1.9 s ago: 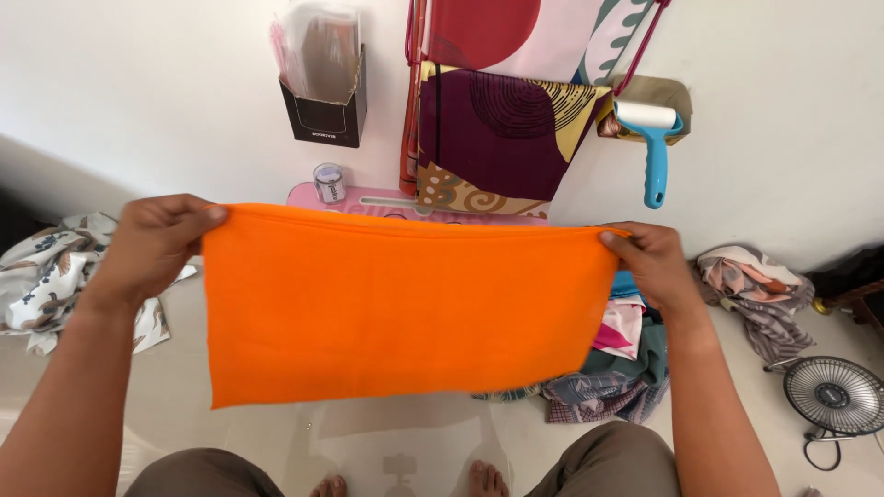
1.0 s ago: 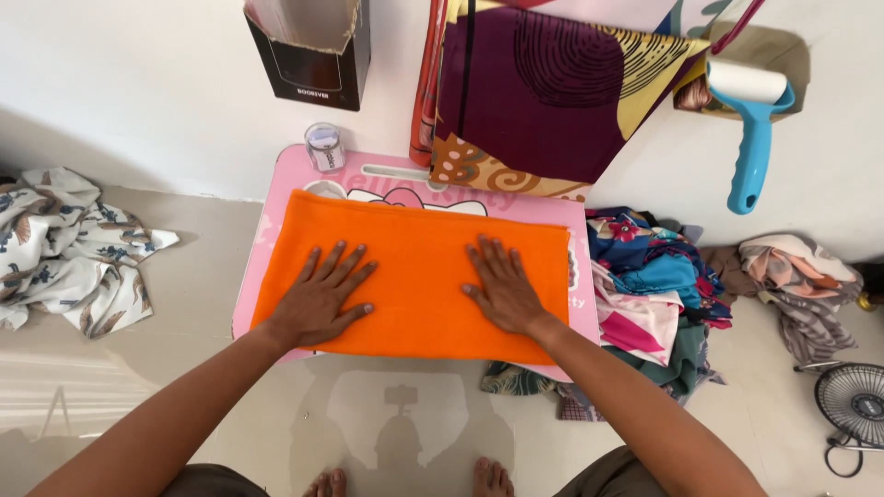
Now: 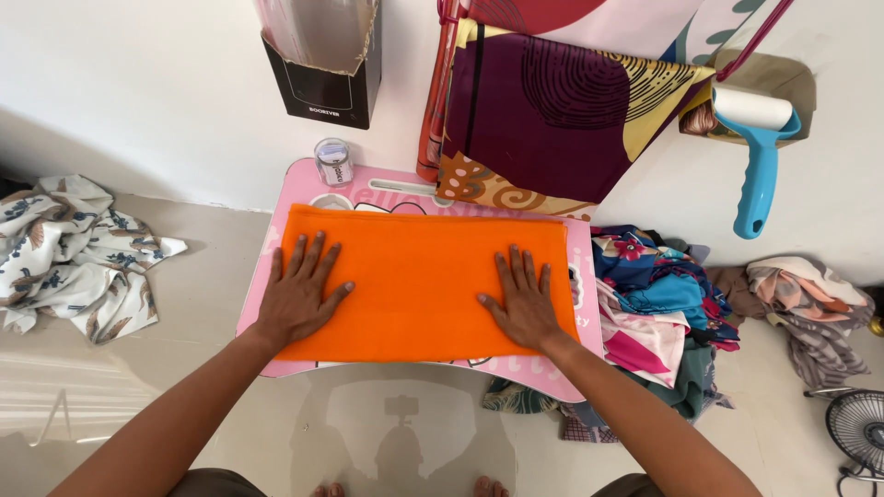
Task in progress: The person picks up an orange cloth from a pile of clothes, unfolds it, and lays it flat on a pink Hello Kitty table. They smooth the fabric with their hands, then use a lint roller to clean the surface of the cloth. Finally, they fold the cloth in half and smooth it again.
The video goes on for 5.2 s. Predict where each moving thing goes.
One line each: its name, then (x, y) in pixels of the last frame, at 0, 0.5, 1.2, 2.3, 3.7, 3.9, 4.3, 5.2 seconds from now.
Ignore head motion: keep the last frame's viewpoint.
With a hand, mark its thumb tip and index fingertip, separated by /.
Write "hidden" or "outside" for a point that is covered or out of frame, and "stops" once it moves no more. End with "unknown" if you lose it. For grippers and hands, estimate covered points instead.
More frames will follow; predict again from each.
blue lint roller: (758, 141) (758, 141) (758, 141) (862, 117) (477, 324) (472, 267) (437, 312) (357, 340)
left hand: (350, 283)/(336, 247) (341, 297)/(324, 258) (307, 327)/(294, 278) (306, 307)/(292, 279) (405, 398)/(411, 343) (407, 396)/(413, 342) (391, 379)/(395, 323) (306, 320)/(308, 282)
right hand: (481, 291)/(499, 255) (490, 303)/(512, 264) (556, 287)/(556, 266) (809, 174)/(857, 157) (486, 349)/(491, 321) (479, 289)/(482, 267) (454, 349)/(461, 312) (377, 373)/(379, 337)

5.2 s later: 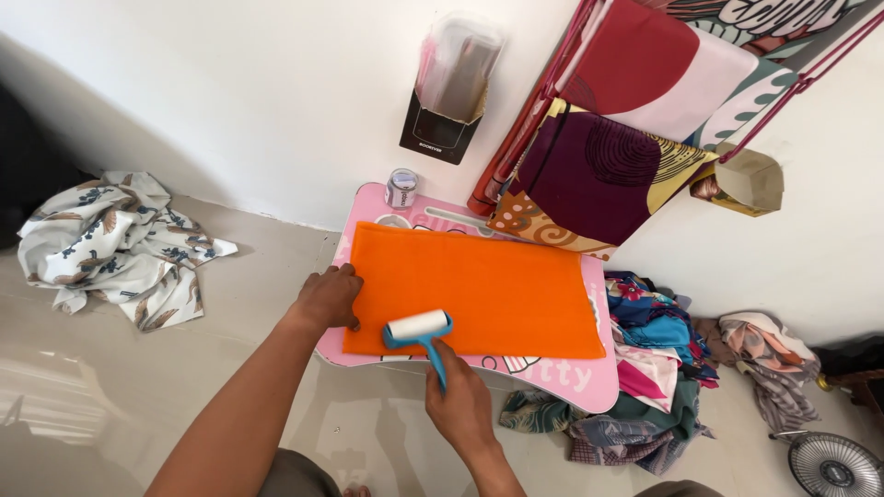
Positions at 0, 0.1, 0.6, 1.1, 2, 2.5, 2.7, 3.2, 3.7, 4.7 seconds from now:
blue lint roller: (424, 340) (418, 316) (399, 300) (372, 237) (591, 323) (469, 318) (450, 265) (425, 332) (393, 243) (378, 229)
left hand: (354, 325)/(356, 292) (353, 330)/(356, 292) (342, 330)/(338, 251) (331, 320)/(330, 249) (353, 311)/(358, 274) (359, 332)/(357, 273) (361, 335)/(360, 276) (358, 339)/(358, 272) (350, 340)/(336, 266) (350, 307)/(343, 261)
right hand: (434, 372)/(434, 342) (425, 344)/(427, 319) (408, 329)/(410, 301) (381, 258)/(379, 238) (629, 331)/(607, 317) (487, 345)/(482, 320) (458, 291)/(458, 272) (430, 368)/(436, 340) (395, 270)/(400, 252) (377, 253)/(382, 241)

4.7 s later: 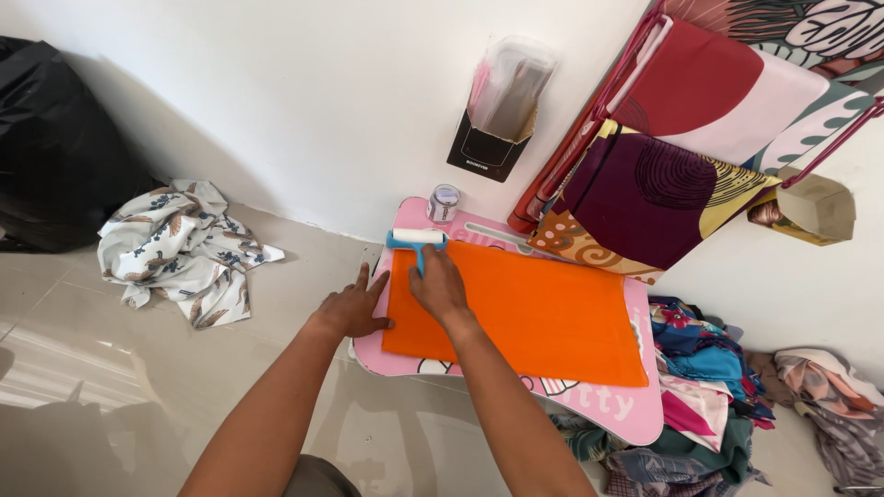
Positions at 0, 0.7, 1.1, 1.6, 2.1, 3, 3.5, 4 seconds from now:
blue lint roller: (418, 246) (468, 283) (490, 318) (498, 268) (524, 361) (554, 333) (589, 349) (565, 284)
left hand: (388, 321)/(384, 275) (394, 338)/(399, 288) (390, 348)/(390, 287) (387, 354)/(388, 289) (415, 350)/(392, 277) (403, 349)/(384, 282) (393, 354)/(380, 280) (390, 354)/(378, 280)
right hand: (416, 270)/(422, 258) (465, 308)/(471, 293) (490, 350)/(501, 331) (496, 292)/(504, 284) (523, 391)/(537, 374) (556, 358)/(564, 342) (591, 381)/(603, 363) (562, 311)/(575, 295)

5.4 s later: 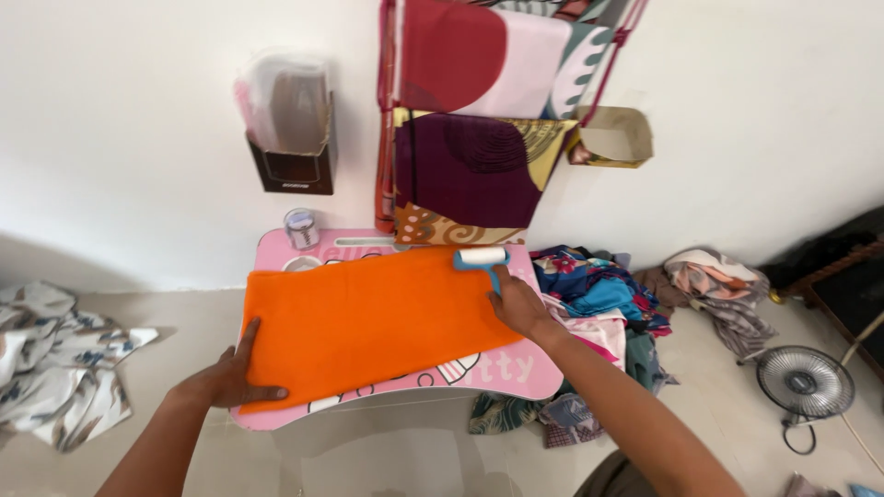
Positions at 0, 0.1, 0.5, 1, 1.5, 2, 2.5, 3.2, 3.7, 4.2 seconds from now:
orange cloth: (376, 324) (376, 324) (376, 324) (377, 326) (364, 322) (361, 328) (357, 325) (372, 324) (376, 316) (398, 301)
blue lint roller: (486, 266) (500, 284) (626, 211) (625, 164) (621, 170) stops
left hand: (280, 393)/(253, 322) (275, 394)/(250, 322) (269, 370)/(245, 316) (260, 356)/(233, 331) (237, 356)/(220, 363) (239, 352)/(223, 335) (246, 379)/(236, 394) (261, 367)/(248, 383) (395, 457)/(405, 410) (381, 424)/(385, 365)
right hand: (494, 296)/(496, 269) (513, 313)/(515, 285) (627, 251)/(643, 223) (620, 196)/(636, 174) (539, 255)/(554, 221) (288, 442)/(296, 374) (249, 441)/(262, 372) (251, 392)/(258, 381) (273, 352)/(287, 374) (417, 314)/(404, 311)

